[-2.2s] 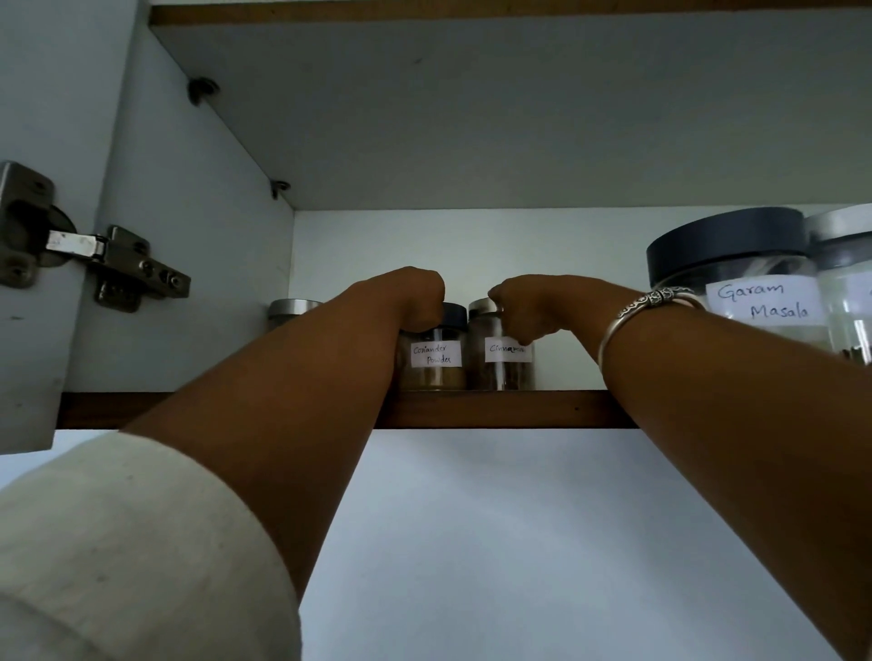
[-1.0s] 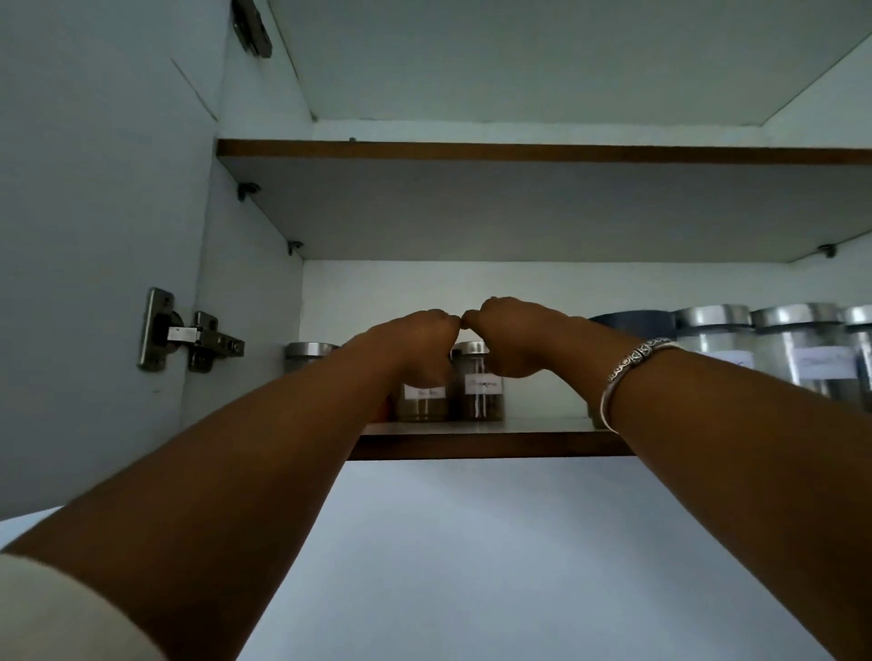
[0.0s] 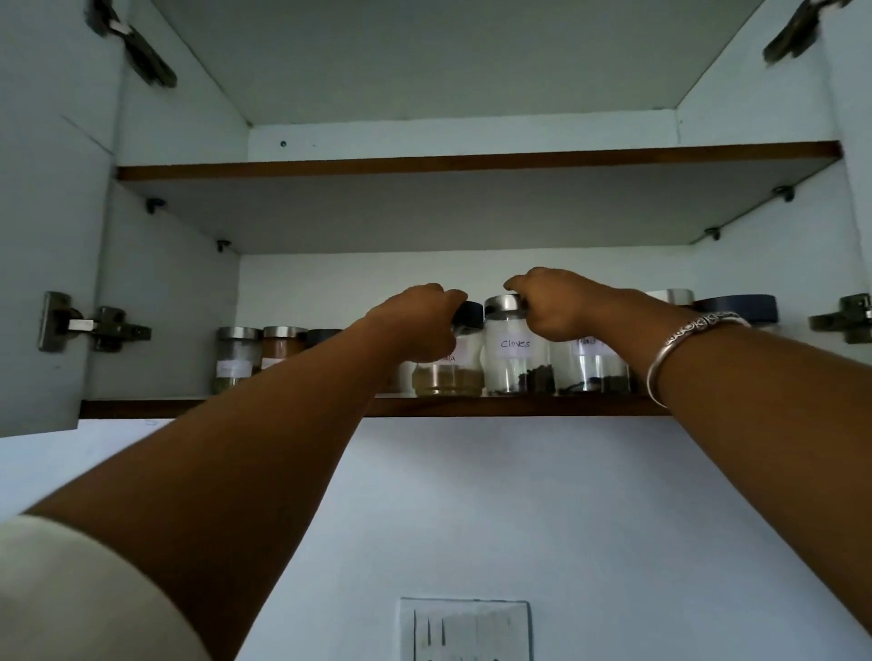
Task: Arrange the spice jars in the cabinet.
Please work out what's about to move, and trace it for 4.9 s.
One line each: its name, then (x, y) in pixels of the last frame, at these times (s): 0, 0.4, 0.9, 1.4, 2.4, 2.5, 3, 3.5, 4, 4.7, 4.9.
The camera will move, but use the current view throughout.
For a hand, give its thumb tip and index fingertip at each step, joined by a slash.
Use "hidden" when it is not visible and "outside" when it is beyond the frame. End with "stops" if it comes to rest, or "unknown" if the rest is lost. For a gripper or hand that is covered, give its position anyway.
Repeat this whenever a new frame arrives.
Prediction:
garam masala jar with dark lid: (448, 354) (447, 354) (432, 359) (424, 362) (424, 364) (424, 362) (431, 352) stops
cloves jar with steel lid: (518, 348) (514, 352) (488, 355) (474, 359) (475, 359) (475, 359) (481, 365) stops
black pepper jar with steel lid: (594, 365) (594, 365) (594, 365) (594, 365) (594, 365) (594, 365) (594, 365) (594, 365) (594, 365) (583, 347) (571, 350)
cinnamon jar with steel lid: (670, 297) (670, 297) (670, 297) (670, 297) (670, 297) (670, 297) (670, 297) (670, 297) (670, 297) (654, 351) (636, 354)
left hand: (448, 334)/(463, 301) (426, 310)/(456, 296) (421, 331)/(444, 311) (417, 336)/(436, 316) (419, 347)/(429, 314) (419, 347)/(429, 315) (424, 352)/(437, 306) (445, 365)/(465, 298) (556, 340)/(565, 271) (578, 297)/(577, 297) (566, 303)/(569, 298)
right hand: (531, 313)/(512, 296) (514, 316)/(502, 305) (501, 331)/(495, 326) (489, 336)/(490, 338) (482, 352)/(478, 329) (483, 350)/(477, 331) (480, 357)/(461, 310) (485, 350)/(463, 305) (626, 304)/(606, 263) (648, 313)/(631, 299) (624, 314)/(616, 304)

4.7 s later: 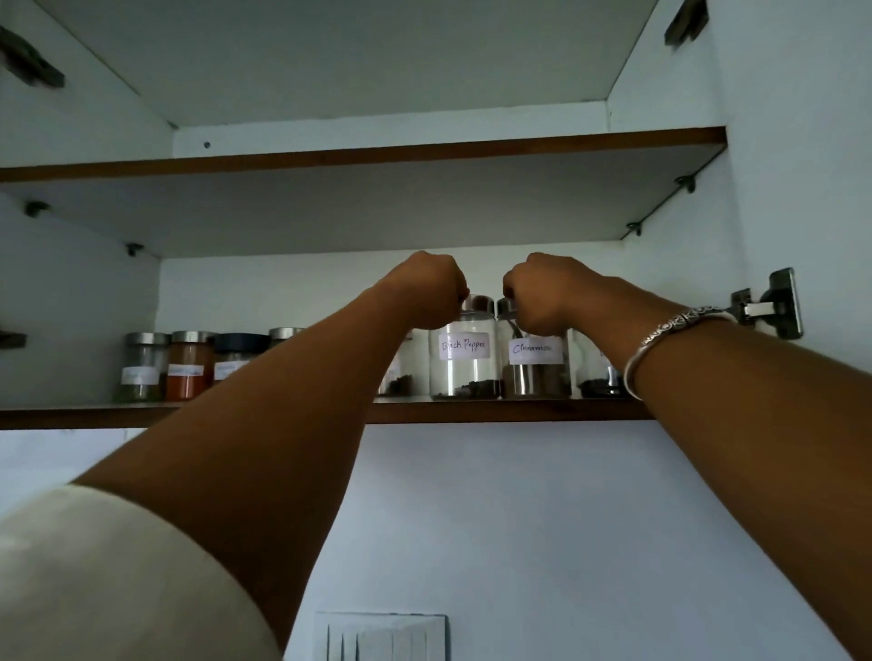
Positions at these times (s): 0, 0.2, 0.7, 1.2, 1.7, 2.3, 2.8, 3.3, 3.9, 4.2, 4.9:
black pepper jar with steel lid: (463, 349) (458, 352) (449, 356) (446, 359) (443, 358) (444, 359) (437, 359) stops
cinnamon jar with steel lid: (534, 352) (523, 355) (502, 359) (488, 365) (484, 363) (483, 368) (472, 371) (474, 370) (485, 353) stops
black pepper jar with dark lid: (599, 371) (599, 371) (599, 371) (599, 371) (599, 371) (599, 371) (599, 371) (599, 371) (599, 371) (599, 371) (572, 356)
left hand: (450, 295)/(457, 296) (447, 303)/(457, 297) (444, 315)/(444, 312) (439, 324)/(438, 321) (441, 326)/(430, 333) (445, 333)/(456, 316) (434, 334)/(441, 329) (439, 327)/(449, 303) (467, 348)/(469, 325) (508, 360)/(502, 355) (497, 383)/(486, 411)
right hand: (521, 311)/(512, 297) (507, 313)/(506, 303) (487, 327)/(491, 315) (487, 337)/(493, 336) (479, 332)/(481, 324) (486, 351)/(483, 337) (480, 355)/(480, 344) (486, 350)/(479, 308) (479, 341)/(472, 318) (539, 297)/(530, 280) (578, 331)/(562, 314)

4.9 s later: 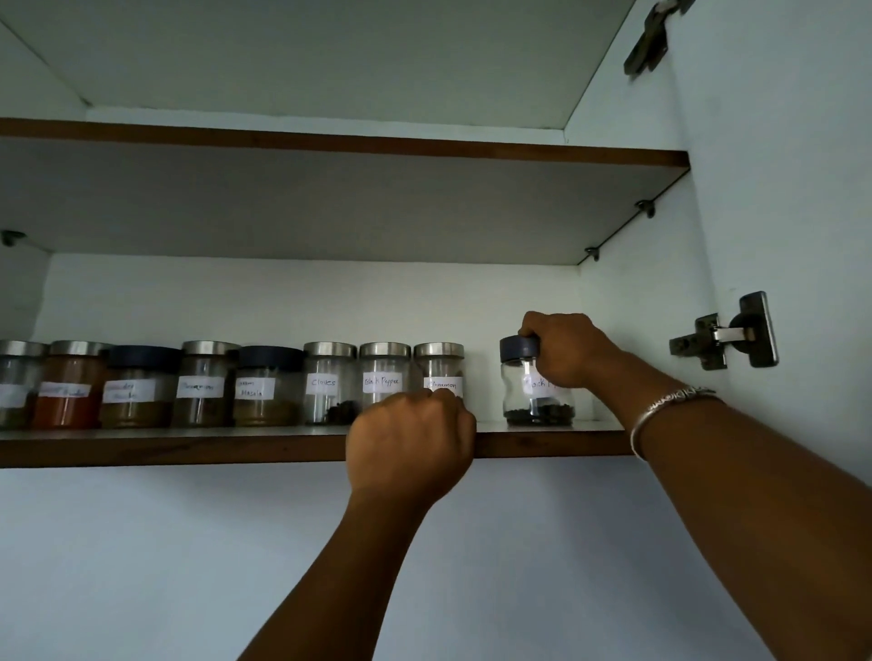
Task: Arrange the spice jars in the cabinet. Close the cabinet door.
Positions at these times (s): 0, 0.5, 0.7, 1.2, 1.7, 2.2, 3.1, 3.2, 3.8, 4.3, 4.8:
black pepper jar with dark lid: (535, 382) (504, 387) (500, 386) (495, 386) stops
left hand: (452, 411)/(438, 445) (455, 402)/(440, 441) (452, 402)/(440, 441) (453, 402)/(442, 436) (452, 398)/(439, 428) (457, 419)/(447, 417) outside/(339, 497) (247, 637)/(244, 472) unknown
right hand: (540, 355)/(523, 336) (510, 366)/(504, 364) (514, 364)/(496, 362) (516, 381)/(483, 337) (498, 430)/(508, 399) (488, 412)/(508, 423) (453, 557)/(493, 418) (387, 596)/(420, 442) unknown

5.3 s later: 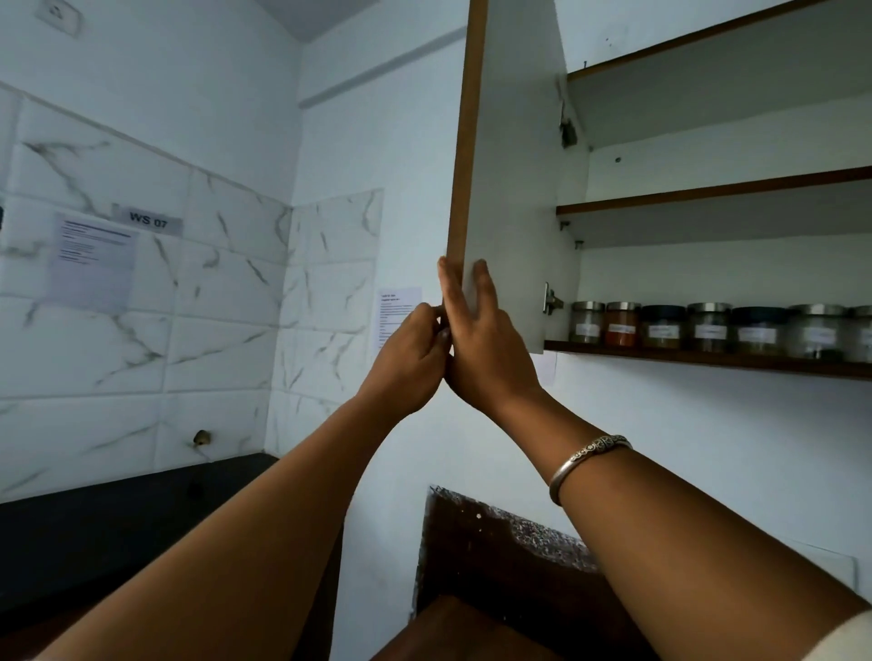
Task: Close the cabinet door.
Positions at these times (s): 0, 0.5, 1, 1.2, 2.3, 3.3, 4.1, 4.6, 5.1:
wooden cabinet door with white inner face: (507, 170) (603, 176) (671, 188) (673, 194) (684, 225) (770, 273) stops
left hand: (444, 325)/(452, 321) (662, 343)/(626, 267) (848, 372)/(808, 293) (864, 374)/(821, 305) (846, 388)/(812, 332) outside unknown
right hand: (442, 334)/(443, 258) (623, 350)/(666, 266) (819, 382)/(855, 317) (821, 376)/outside (822, 395)/(862, 339) outside unknown

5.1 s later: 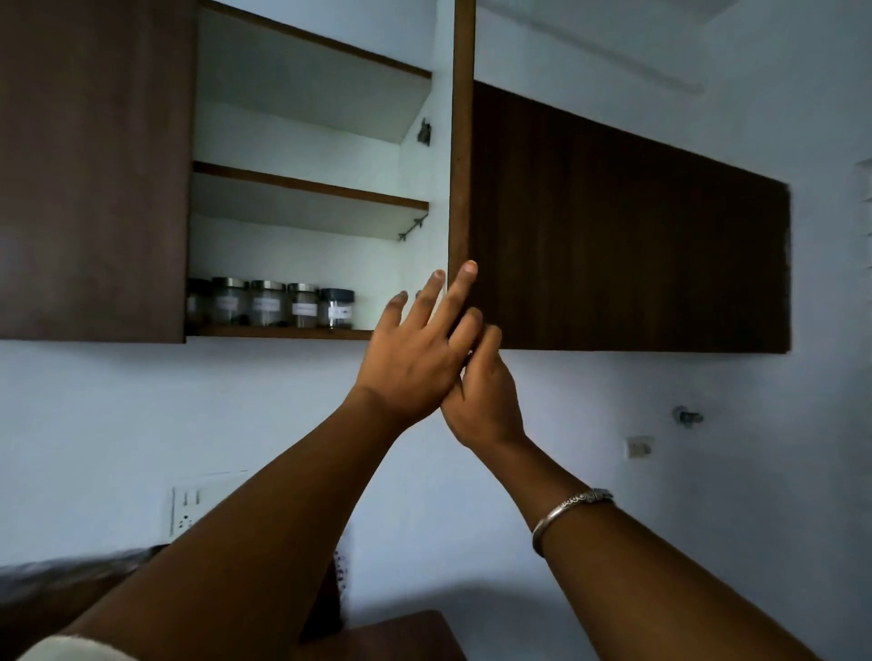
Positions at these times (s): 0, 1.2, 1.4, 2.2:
wooden cabinet door with white inner face: (454, 164) (334, 199) (328, 208) (319, 211)
left hand: (466, 352)/(467, 315) (192, 360)/(196, 306) (186, 358)/(186, 307) (196, 374)/(191, 319)
right hand: (436, 358)/(461, 320) (180, 345)/(212, 301) (177, 343)/(207, 301) (181, 365)/(202, 312)

